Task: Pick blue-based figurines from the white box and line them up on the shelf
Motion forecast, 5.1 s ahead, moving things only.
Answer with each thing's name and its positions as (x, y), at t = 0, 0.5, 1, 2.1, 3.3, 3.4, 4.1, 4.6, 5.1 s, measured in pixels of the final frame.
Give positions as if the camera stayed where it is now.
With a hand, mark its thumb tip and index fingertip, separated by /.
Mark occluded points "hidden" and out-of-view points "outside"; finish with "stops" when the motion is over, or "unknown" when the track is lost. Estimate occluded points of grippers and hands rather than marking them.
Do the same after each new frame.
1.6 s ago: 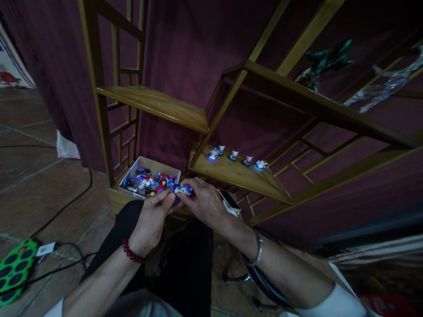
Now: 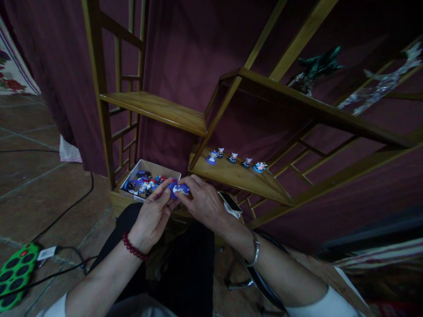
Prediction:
purple-haired figurine with blue-violet base: (179, 189) (184, 187) (184, 186) (183, 190) (191, 189) stops
left hand: (173, 189)/(173, 180) (176, 189)/(175, 179) (178, 192)/(178, 178) (177, 188)/(176, 185) (185, 191)/(184, 183) (185, 192)/(184, 183) (186, 194)/(182, 183) (183, 190)/(182, 182) (179, 190)/(179, 182)
right hand: (178, 191)/(179, 186) (180, 188)/(183, 183) (182, 188)/(183, 184) (182, 192)/(182, 187) (189, 190)/(187, 186) stops

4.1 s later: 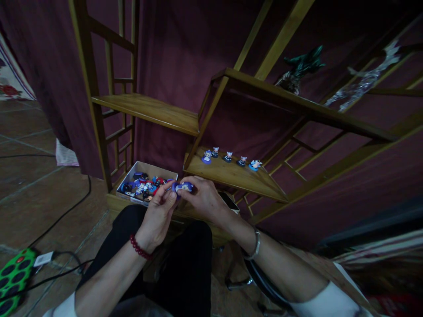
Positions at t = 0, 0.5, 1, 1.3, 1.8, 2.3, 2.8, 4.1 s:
purple-haired figurine with blue-violet base: (183, 188) (183, 186) (182, 186) (182, 185) (181, 183) (182, 183) (181, 183) (161, 195)
left hand: (178, 193)/(175, 182) (175, 189)/(175, 182) (172, 189)/(172, 182) (172, 190)/(171, 181) (170, 189)/(171, 180) (173, 188)/(172, 185) (173, 189)/(171, 190) (158, 197)/(157, 197)
right hand: (179, 190)/(178, 186) (179, 189)/(176, 184) (180, 189)/(176, 184) (179, 187)/(176, 183) (179, 187)/(178, 178) (180, 186)/(181, 180) (180, 187)/(178, 182) (162, 196)/(158, 194)

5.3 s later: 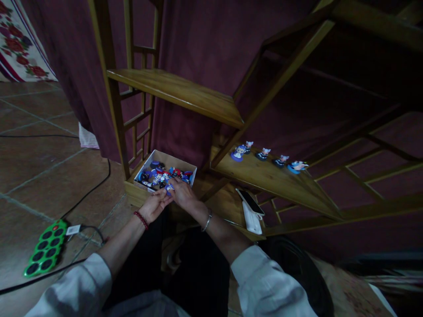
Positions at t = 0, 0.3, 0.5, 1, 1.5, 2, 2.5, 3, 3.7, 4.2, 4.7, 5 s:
right hand: (171, 189)/(167, 185) (170, 190)/(168, 189) (171, 191)/(168, 190) (172, 191)/(170, 187) (174, 192)/(169, 184) (175, 192)/(169, 187) (174, 192)/(173, 188) (175, 193)/(175, 188) (174, 194)/(178, 189) (176, 195)/(175, 190) (176, 194)/(170, 188) (175, 194)/(169, 189)

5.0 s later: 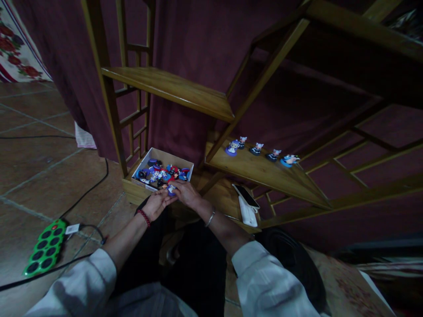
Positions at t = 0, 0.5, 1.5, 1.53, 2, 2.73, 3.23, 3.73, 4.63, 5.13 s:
purple-haired figurine with blue-violet base: (172, 189) (171, 188) (182, 185) (182, 185) (177, 187) (173, 187) stops
right hand: (172, 189)/(166, 185) (172, 189)/(168, 183) (183, 186)/(180, 181) (182, 186)/(180, 181) (178, 189)/(176, 184) (175, 191)/(172, 187) stops

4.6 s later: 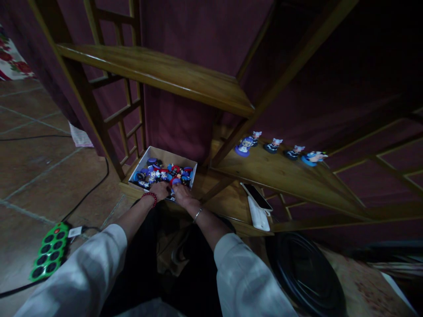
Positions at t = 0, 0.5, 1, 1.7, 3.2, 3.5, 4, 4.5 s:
purple-haired figurine with blue-violet base: (172, 191) (172, 192) (172, 192) (171, 187) (192, 196) (204, 199) (235, 203) (265, 194)
left hand: (169, 193)/(171, 191) (168, 193)/(170, 192) (168, 192)/(170, 192) (165, 186)/(168, 186) (190, 199)/(189, 196) (200, 202)/(199, 198) (231, 206)/(230, 204) (261, 196)/(262, 197)
right hand: (174, 195)/(171, 189) (174, 194)/(171, 190) (173, 193)/(170, 190) (173, 190)/(169, 187) (197, 200)/(190, 184) (209, 203)/(201, 185) (236, 209)/(235, 186) (258, 210)/(263, 177)

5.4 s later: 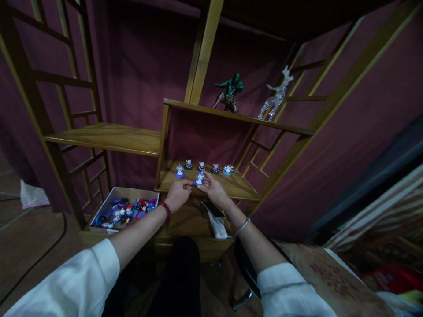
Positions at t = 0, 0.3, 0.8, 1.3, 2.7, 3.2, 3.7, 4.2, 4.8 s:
purple-haired figurine with blue-violet base: (199, 180) (203, 175) (201, 173) (198, 171) stops
left hand: (191, 188)/(195, 185) (199, 195)/(202, 188) (201, 192)/(200, 184) (199, 188)/(195, 179) (200, 185)/(195, 178) stops
right hand: (198, 187)/(200, 171) (201, 182)/(205, 166) (199, 180)/(203, 165) (196, 178)/(198, 163) (194, 178)/(196, 163) (198, 173)/(196, 164) (195, 161)/(193, 156) (188, 165)/(184, 159) (186, 166)/(184, 163)

